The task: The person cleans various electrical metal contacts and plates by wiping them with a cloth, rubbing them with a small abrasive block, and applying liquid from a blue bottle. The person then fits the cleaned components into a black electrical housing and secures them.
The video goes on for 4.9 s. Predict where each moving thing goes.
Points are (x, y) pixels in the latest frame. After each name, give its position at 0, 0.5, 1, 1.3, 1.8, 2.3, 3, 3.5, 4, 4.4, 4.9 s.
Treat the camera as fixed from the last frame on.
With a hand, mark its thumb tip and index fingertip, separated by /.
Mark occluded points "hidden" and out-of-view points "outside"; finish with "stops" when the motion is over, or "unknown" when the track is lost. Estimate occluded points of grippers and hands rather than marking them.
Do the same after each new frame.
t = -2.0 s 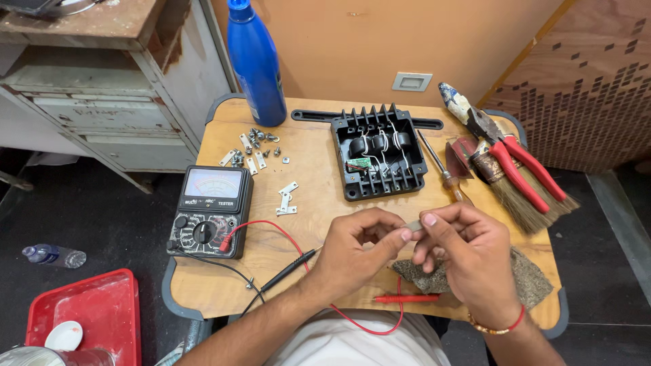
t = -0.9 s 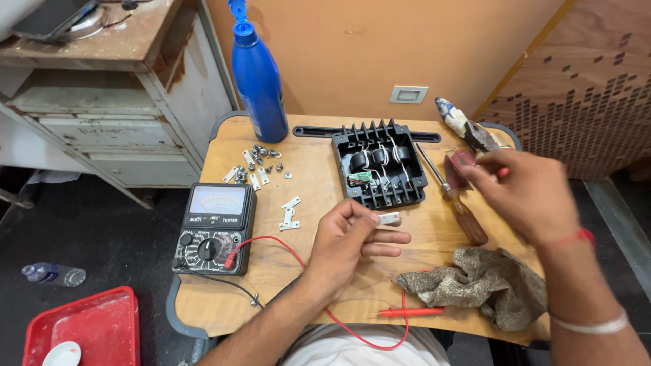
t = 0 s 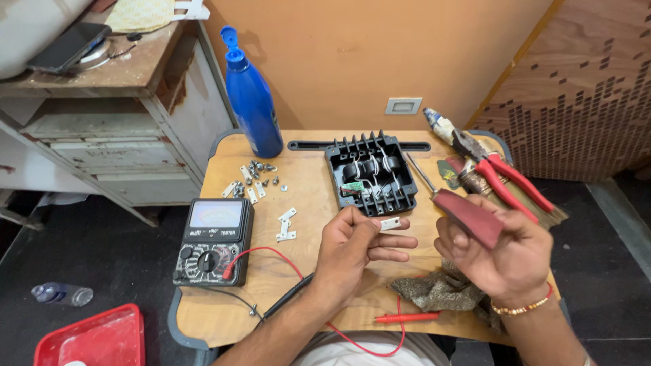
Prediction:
small metal contact plate: (390, 224) (397, 225) (399, 229) (401, 232) (403, 237) (408, 238) (402, 223) (399, 212) (376, 208) stops
reddish abrasive block: (468, 218) (435, 235) (391, 237) (396, 235) (412, 225) (412, 221) (427, 217) (438, 214) (416, 234) (425, 227) (423, 219)
left hand: (373, 219)/(373, 226) (381, 223)/(378, 231) (383, 228)/(380, 232) (389, 230)/(391, 232) (403, 250)/(410, 233) (403, 251)/(408, 240) (389, 230)/(396, 225) (380, 216)/(392, 215) (359, 204)/(361, 215) stops
right hand: (502, 212)/(465, 213) (431, 249)/(436, 221) (399, 240)/(397, 209) (397, 235)/(399, 209) (414, 230)/(418, 204) (419, 221)/(420, 198) (403, 237)/(397, 212) (440, 220)/(452, 196) (430, 225)/(420, 206) (428, 230)/(434, 202) (435, 231)/(427, 207)

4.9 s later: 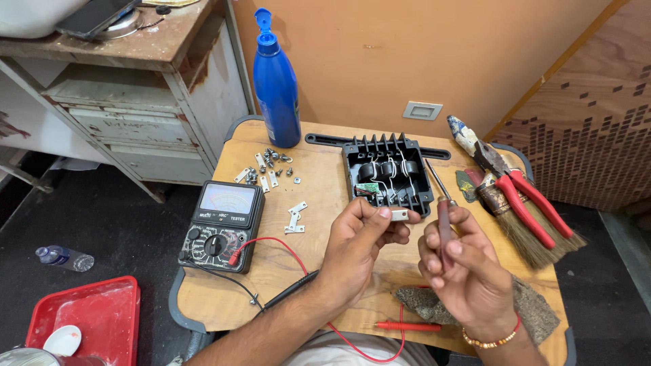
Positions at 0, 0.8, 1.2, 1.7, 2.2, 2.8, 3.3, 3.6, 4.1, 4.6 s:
small metal contact plate: (399, 215) (400, 214) (405, 218) (418, 238) (423, 243) (428, 237) (428, 244) (420, 243) (421, 238) (422, 250)
reddish abrasive block: (445, 232) (464, 236) (455, 232) (437, 238) (431, 231) (441, 225) (441, 228) (426, 237) (429, 226) (432, 222)
left hand: (382, 208)/(382, 221) (383, 211)/(381, 223) (391, 215)/(389, 225) (417, 246)/(409, 249) (417, 252)/(410, 252) (421, 250)/(420, 252) (418, 255)/(416, 261) (417, 248)/(413, 256) (418, 246)/(415, 251) (421, 256)/(416, 263)
right hand: (456, 245)/(448, 219) (445, 244)/(452, 236) (473, 224)/(452, 228) (437, 245)/(449, 231) (437, 239)/(446, 235) (446, 233)/(455, 230) (448, 235)/(457, 229) (435, 245)/(441, 237) (436, 230)/(442, 223) (436, 230)/(445, 226)

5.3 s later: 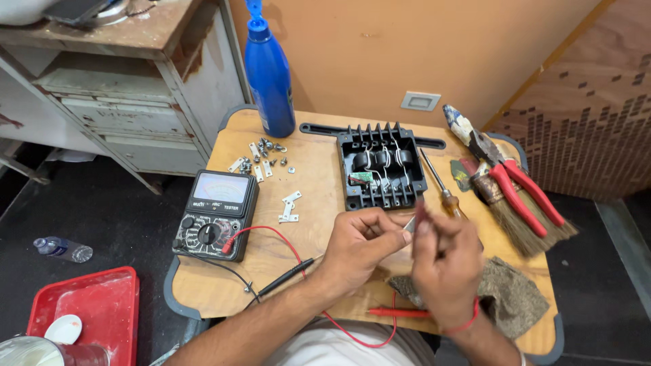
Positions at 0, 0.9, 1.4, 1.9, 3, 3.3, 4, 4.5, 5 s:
small metal contact plate: (410, 226) (409, 223) (410, 225) (406, 227) (408, 230) (414, 228) (412, 240) (417, 228) (415, 230)
reddish abrasive block: (420, 216) (421, 222) (422, 221) (415, 219) (417, 219) (428, 212) (425, 231) (430, 233) (424, 220)
left hand: (404, 235)/(403, 240) (403, 236)/(401, 239) (404, 236)/(403, 239) (401, 239)/(399, 241) (405, 239)/(401, 245) (407, 239)/(406, 243) (411, 246)/(408, 254) (412, 239)/(408, 245) (411, 242)/(408, 244)
right hand: (426, 224)/(436, 220) (423, 229)/(436, 229) (424, 227)/(436, 230) (420, 231)/(428, 229) (422, 229)/(433, 227) (428, 225)/(440, 225) (428, 241)/(440, 239) (430, 242)/(443, 239) (431, 226)/(438, 227)

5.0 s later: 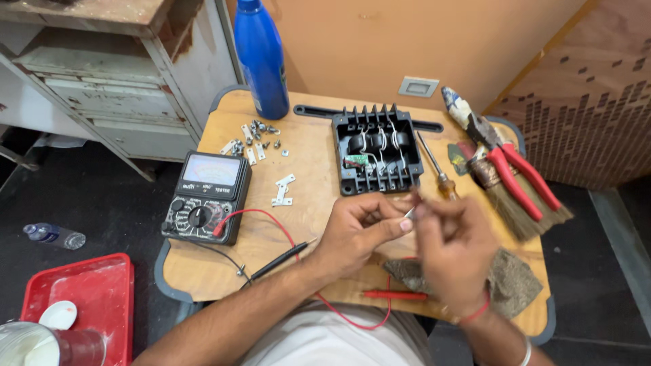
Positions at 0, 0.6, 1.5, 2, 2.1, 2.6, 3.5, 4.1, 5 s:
small metal contact plate: (408, 213) (417, 223) (417, 204) (417, 208) (407, 214) (409, 212) (414, 215) (412, 211) (415, 203)
reddish abrasive block: (418, 203) (422, 204) (411, 208) (407, 213) (416, 200) (425, 197) (428, 197) (422, 200) (457, 218)
left hand: (404, 225)/(401, 228) (410, 231)/(406, 233) (404, 219)/(403, 221) (391, 213)/(397, 215) (393, 213)/(399, 216) (391, 215)/(391, 215) (403, 219)/(404, 220) (406, 218)/(405, 219) (405, 218)/(397, 212)
right hand: (424, 210)/(432, 210) (433, 209)/(436, 208) (420, 216)/(428, 215) (413, 224)/(422, 223) (421, 208)/(429, 208) (430, 206)/(437, 205) (426, 210)/(436, 212) (427, 211)/(437, 213) (454, 222)/(469, 190)

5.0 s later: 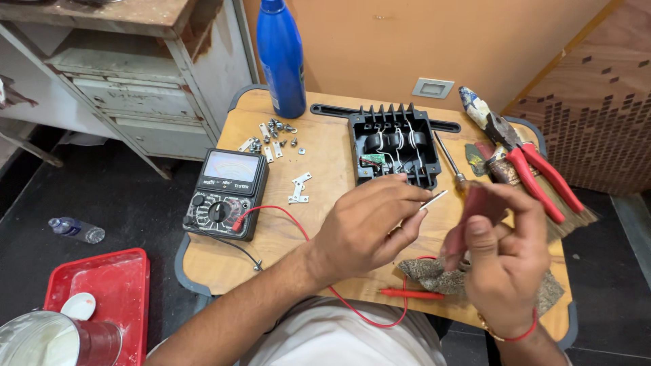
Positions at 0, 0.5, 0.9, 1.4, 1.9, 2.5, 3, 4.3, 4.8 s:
small metal contact plate: (432, 200) (428, 221) (440, 217) (423, 200) (428, 203) (434, 205) (432, 205) (431, 215) (439, 213)
reddish abrasive block: (475, 217) (444, 210) (475, 194) (478, 213) (463, 203) (481, 217) (465, 206) (451, 200) (465, 174)
left hand: (422, 216)/(415, 209) (426, 232)/(410, 226) (430, 227)/(416, 224) (410, 212)/(402, 205) (415, 214)/(405, 208) (425, 224)/(417, 213) (424, 219)/(418, 211) (422, 225)/(423, 219) (423, 224)/(415, 227)
right hand: (472, 221)/(488, 189) (446, 216)/(454, 190) (482, 194)/(477, 164) (489, 211)/(477, 206) (483, 224)/(469, 217) (457, 221)/(472, 218) (470, 223)/(472, 227) (454, 206)/(471, 210) (470, 171)/(484, 168)

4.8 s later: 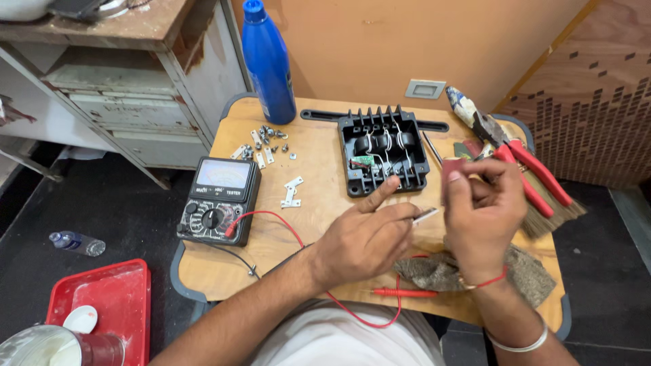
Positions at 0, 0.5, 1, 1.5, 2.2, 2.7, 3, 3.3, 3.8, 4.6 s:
reddish abrasive block: (453, 177) (445, 202) (451, 209) (417, 233) (423, 207) (427, 213) (423, 204) (422, 210) (424, 212) (417, 219)
left hand: (411, 226)/(403, 228) (410, 224)/(411, 216) (408, 216)/(416, 205) (411, 224)/(412, 214) (411, 231)/(415, 220) (407, 233)/(415, 220) (406, 228)/(412, 218) (405, 230)/(411, 220) (408, 222)/(409, 218) (389, 233)/(405, 225)
right hand: (456, 174)/(470, 170) (441, 216)/(444, 209) (461, 212)/(452, 199) (427, 230)/(425, 207) (434, 206)/(433, 188) (430, 212)/(435, 190) (430, 207)/(433, 186) (430, 215)/(431, 193) (433, 210)/(434, 191) (419, 223)/(424, 200)

